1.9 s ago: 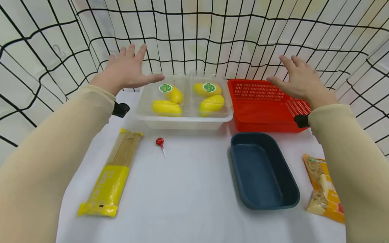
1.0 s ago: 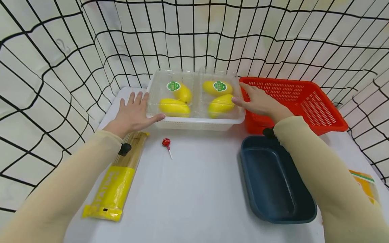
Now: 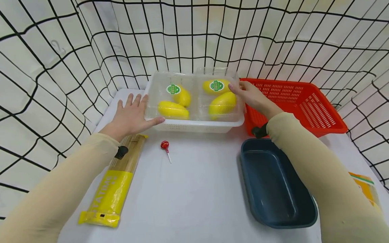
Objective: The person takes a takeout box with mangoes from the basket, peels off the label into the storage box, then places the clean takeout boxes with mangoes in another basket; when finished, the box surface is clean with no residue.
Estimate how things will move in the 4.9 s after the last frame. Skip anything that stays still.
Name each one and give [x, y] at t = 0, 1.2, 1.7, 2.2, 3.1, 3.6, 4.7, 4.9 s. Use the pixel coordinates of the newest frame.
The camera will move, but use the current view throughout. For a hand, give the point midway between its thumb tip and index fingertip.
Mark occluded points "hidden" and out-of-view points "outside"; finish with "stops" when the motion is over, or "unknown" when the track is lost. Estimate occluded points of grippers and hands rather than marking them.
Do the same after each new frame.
clear takeout box with mangoes: [218, 95] [216, 96] [217, 92] [216, 110] [199, 181] stops
round green and white label: [216, 86] [214, 86] [216, 82] [216, 99] [197, 172] stops
right hand: [224, 86] [224, 81] [229, 77] [232, 95] [212, 164] stops

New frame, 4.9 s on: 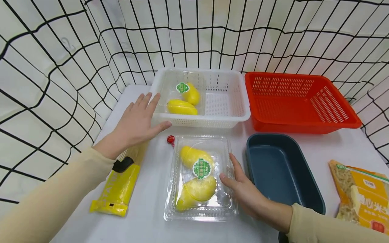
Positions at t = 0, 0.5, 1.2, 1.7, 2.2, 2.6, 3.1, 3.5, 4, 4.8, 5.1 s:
clear takeout box with mangoes: [201, 177] [202, 177] [207, 177] [206, 172] [205, 171] [207, 171] [211, 168] stops
round green and white label: [202, 168] [202, 168] [205, 166] [204, 161] [204, 161] [207, 164] [212, 162] [212, 161] [212, 161] [211, 164] [211, 164]
left hand: [159, 109] [194, 152] [192, 155] [189, 155] [188, 160] [187, 161] [192, 162] [193, 163] unknown
right hand: [217, 162] [217, 161] [214, 158] [205, 175] [205, 175] [213, 173] [218, 166] [221, 163] [215, 161] [196, 165] [197, 167]

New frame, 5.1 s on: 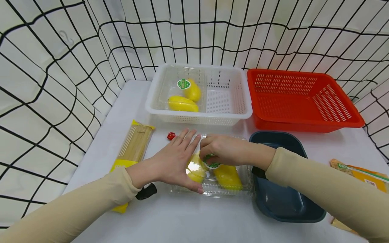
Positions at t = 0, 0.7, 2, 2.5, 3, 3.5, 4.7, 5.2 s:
round green and white label: [211, 163] [213, 162] [212, 160] [213, 157] [228, 149] [257, 143] [260, 156] [259, 155]
right hand: [197, 165] [197, 163] [199, 155] [204, 150] [221, 141] [249, 134] [252, 148] [251, 147]

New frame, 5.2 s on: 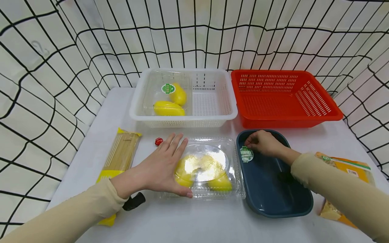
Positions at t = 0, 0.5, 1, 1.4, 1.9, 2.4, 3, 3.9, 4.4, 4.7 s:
clear takeout box with mangoes: hidden hidden hidden [202, 168] [201, 169] [199, 172] [199, 174] [198, 181] [194, 184] [194, 186]
right hand: [239, 146] [238, 146] [238, 141] [216, 143] [209, 148] [208, 153] [198, 148] [192, 154] [192, 161] [194, 163]

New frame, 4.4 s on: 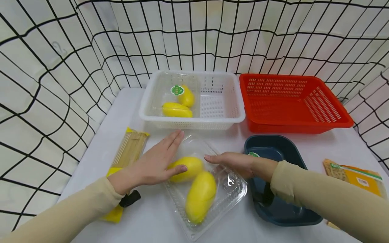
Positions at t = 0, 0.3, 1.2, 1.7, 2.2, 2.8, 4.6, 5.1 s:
clear takeout box with mangoes: [201, 184] [200, 187] [206, 176] [259, 95] [282, 83] [283, 89] hidden [274, 100]
left hand: [178, 148] [167, 123] [149, 105] unknown
right hand: [199, 162] [201, 164] [211, 155] [264, 84] [287, 73] [286, 77] unknown

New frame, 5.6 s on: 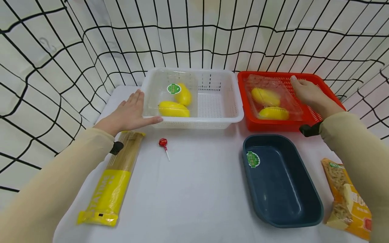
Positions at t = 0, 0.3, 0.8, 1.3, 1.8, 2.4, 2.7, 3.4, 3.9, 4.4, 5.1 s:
clear takeout box with mangoes: [174, 95] [174, 95] [174, 95] [173, 95] [171, 91] [168, 90] [169, 88] [188, 72] [195, 125] [199, 168] [198, 175]
right hand: [283, 77] [255, 66] [196, 73] [182, 90] [178, 84] [174, 80] [175, 78] [200, 64] [210, 116] [211, 153] [212, 162]

